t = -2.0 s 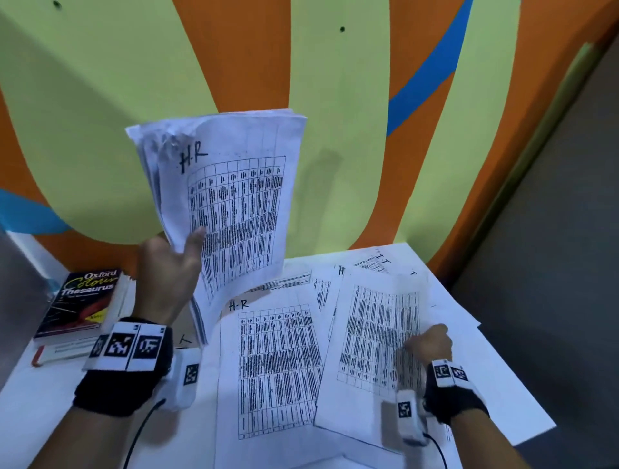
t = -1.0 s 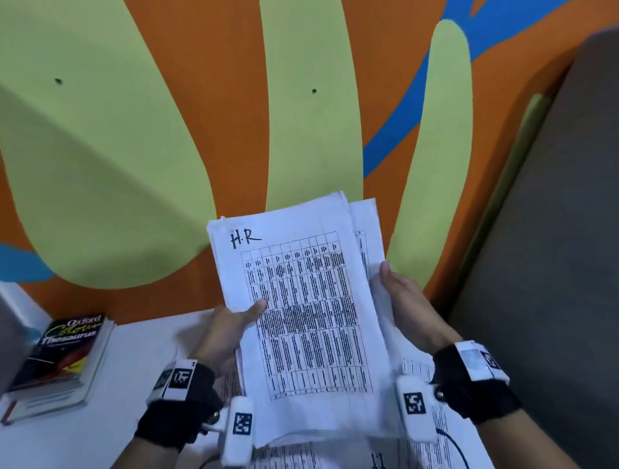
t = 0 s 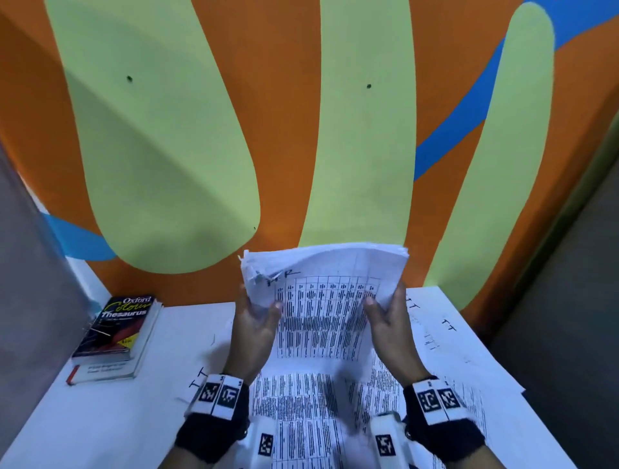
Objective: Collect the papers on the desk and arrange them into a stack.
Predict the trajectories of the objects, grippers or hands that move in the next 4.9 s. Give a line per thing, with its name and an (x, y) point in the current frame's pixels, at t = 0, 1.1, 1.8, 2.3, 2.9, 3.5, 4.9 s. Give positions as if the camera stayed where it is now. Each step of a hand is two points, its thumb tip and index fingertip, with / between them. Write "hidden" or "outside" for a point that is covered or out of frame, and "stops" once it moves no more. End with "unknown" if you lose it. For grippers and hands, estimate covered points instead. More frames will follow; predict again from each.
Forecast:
thick paper stack marked H.R: (322, 314) (230, 276) (204, 270) (208, 273) (183, 263) (177, 273) (309, 290)
printed sheet marked H.R: (302, 416) (285, 410) (363, 400) (362, 392) (280, 360) (314, 331) hidden
left hand: (278, 302)/(266, 279) (209, 288)/(198, 310) (185, 284)/(158, 319) (181, 285)/(151, 322) (138, 276)/(134, 304) (139, 278)/(127, 303) (270, 301)/(261, 308)
right hand: (368, 296)/(378, 270) (308, 353)/(340, 348) (402, 379)/(428, 384) (406, 382)/(416, 388) (319, 373)/(322, 373) (347, 324)/(368, 332) (361, 285)/(358, 276)

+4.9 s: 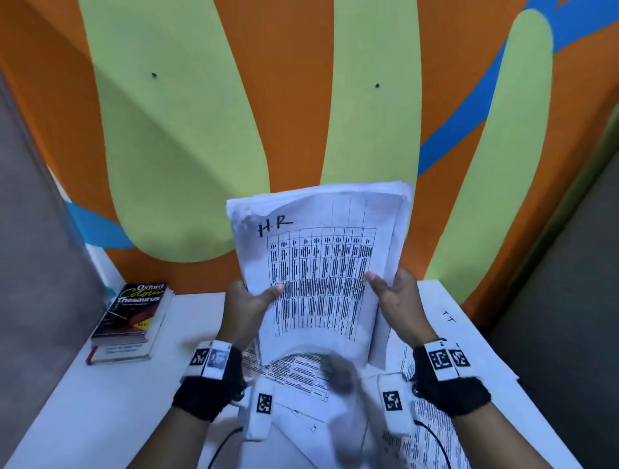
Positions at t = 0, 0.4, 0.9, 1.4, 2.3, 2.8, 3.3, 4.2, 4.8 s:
thick paper stack marked H.R: (319, 276) (319, 298) (317, 288) (316, 293) (319, 294) (282, 272) (296, 274) (215, 272) (167, 264)
printed table sheet: (427, 435) (427, 435) (427, 435) (427, 435) (427, 435) (429, 417) (455, 406) (382, 312) (320, 290)
left hand: (283, 285)/(275, 292) (288, 279)/(265, 260) (278, 273)/(266, 267) (275, 290)/(267, 279) (295, 294)/(277, 306) (259, 271)/(250, 294) (270, 272)/(266, 286) (186, 273)/(183, 280) (130, 266)/(125, 274)
right hand: (368, 271)/(365, 264) (361, 286)/(374, 265) (365, 282)/(371, 263) (359, 295)/(369, 266) (363, 288)/(366, 283) (454, 403)/(506, 405) (487, 402)/(496, 405) (396, 341)/(399, 337) (351, 267)/(359, 268)

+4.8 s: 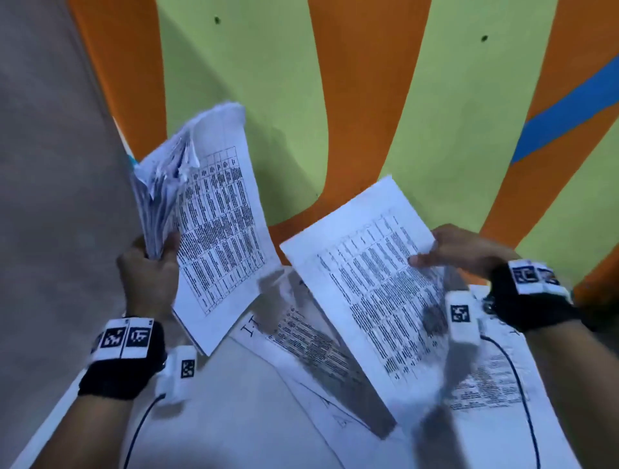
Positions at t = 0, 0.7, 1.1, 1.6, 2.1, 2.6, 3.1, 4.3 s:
thick paper stack marked H.R: (213, 232) (171, 227) (247, 261) (321, 301) (345, 298) (348, 303) (350, 298) (360, 297)
printed table sheet: (379, 295) (328, 333) (365, 278) (395, 233) hidden hidden hidden hidden
printed sheet marked I.T: (309, 343) (269, 304) (339, 199) (321, 188) (363, 178) (359, 190) hidden hidden
left hand: (177, 229)/(173, 237) (150, 233)/(141, 236) (212, 249)/(217, 250) (292, 278)/(294, 273) (314, 278)/(288, 244) (314, 293)/(295, 264) (310, 294)/(298, 272) (319, 295)/(312, 276)
right hand: (409, 263)/(418, 265) (354, 303)/(354, 285) (391, 264)/(395, 261) (390, 251)/(376, 253) (396, 285)/(410, 273) (398, 304)/(424, 269) (388, 308)/(399, 296) (409, 293)/(412, 278)

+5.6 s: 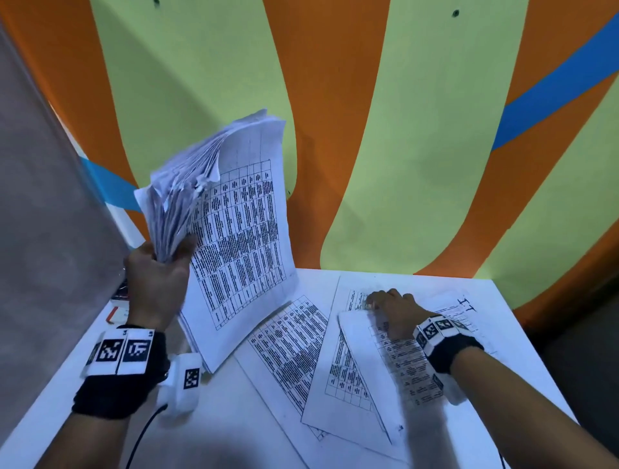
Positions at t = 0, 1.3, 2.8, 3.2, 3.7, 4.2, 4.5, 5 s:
thick paper stack marked H.R: (230, 242) (174, 243) (241, 308) (304, 333) (308, 292) (319, 305) (309, 304) (313, 304)
printed sheet marked I.T: (406, 358) (319, 347) (357, 298) (369, 251) hidden hidden hidden hidden
printed sheet marked H.R: (288, 356) (245, 362) hidden hidden hidden hidden hidden hidden
left hand: (196, 234)/(189, 238) (131, 234)/(126, 235) (192, 283)/(204, 282) (260, 314)/(264, 305) (273, 277)/(246, 250) (276, 285)/(271, 272) (271, 270)/(241, 237) (262, 270)/(262, 254)
right hand: (393, 328)/(371, 305) (301, 411)/(295, 401) (374, 323)/(376, 312) (364, 299)/(359, 303) (339, 333)/(401, 243) (381, 292)/(387, 266) (373, 287)/(420, 244) (387, 253)/(410, 222)

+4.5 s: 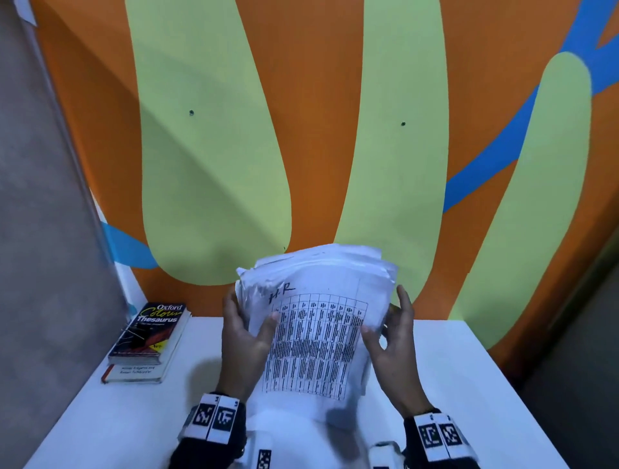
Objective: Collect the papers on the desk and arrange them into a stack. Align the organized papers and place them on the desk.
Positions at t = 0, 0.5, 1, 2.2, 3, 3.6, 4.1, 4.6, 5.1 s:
thick paper stack marked H.R: (311, 340) (314, 341) (314, 334) (316, 339) (320, 316) (320, 355) (317, 353) (315, 341) (319, 330)
left hand: (278, 313)/(254, 285) (268, 314)/(268, 300) (277, 303)/(256, 279) (275, 309)/(277, 297) (244, 301)/(242, 303) (256, 347)/(242, 328) (250, 346)/(239, 326) (267, 327)/(222, 279) (284, 305)/(267, 318)
right hand: (363, 323)/(397, 285) (371, 294)/(387, 268) (358, 309)/(381, 272) (376, 314)/(416, 275) (403, 297)/(407, 297) (388, 361)/(397, 344) (382, 357)/(395, 353) (382, 302)/(383, 299) (372, 285)/(386, 261)

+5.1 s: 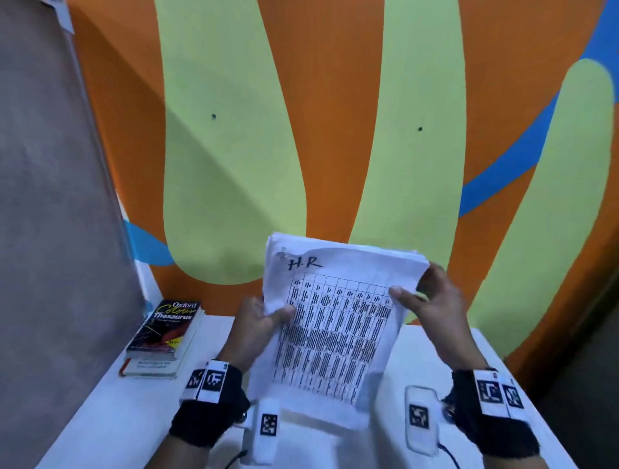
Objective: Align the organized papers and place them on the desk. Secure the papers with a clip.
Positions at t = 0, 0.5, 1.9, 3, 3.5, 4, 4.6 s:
thick paper stack marked H.R: (334, 331) (332, 306) (210, 345) (28, 347) (191, 291) (308, 311) (331, 351)
black binder clip: (154, 329) (154, 329) hidden hidden (304, 340) (385, 335) (388, 261)
left hand: (300, 305)/(282, 317) (282, 253)/(276, 252) (168, 299)/(154, 323) outside (166, 274)/(167, 269) (287, 272)/(288, 265) (315, 284)/(306, 308)
right hand: (388, 288)/(402, 263) (387, 274)/(395, 265) (257, 304)/(264, 310) (181, 319)/(173, 312) (316, 361)/(300, 356) (403, 327)/(396, 341) (406, 271)/(397, 246)

